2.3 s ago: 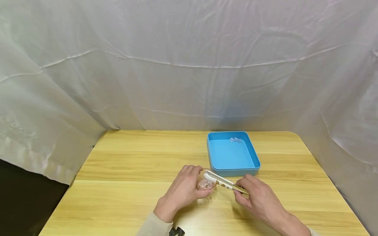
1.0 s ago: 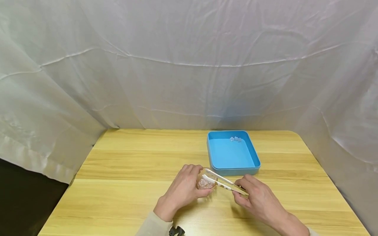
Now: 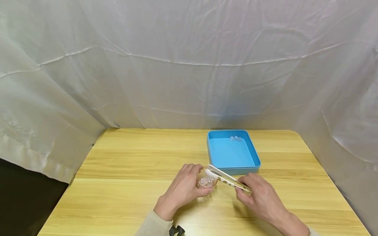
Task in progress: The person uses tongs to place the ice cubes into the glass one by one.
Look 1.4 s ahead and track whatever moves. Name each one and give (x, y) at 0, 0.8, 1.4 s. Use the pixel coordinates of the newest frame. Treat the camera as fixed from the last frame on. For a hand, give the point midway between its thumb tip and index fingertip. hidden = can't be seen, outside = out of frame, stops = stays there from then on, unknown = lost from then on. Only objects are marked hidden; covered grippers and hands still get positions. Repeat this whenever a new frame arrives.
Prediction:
white and gold tongs: (229, 179) (240, 156) hidden
right hand: (239, 187) (250, 165) unknown

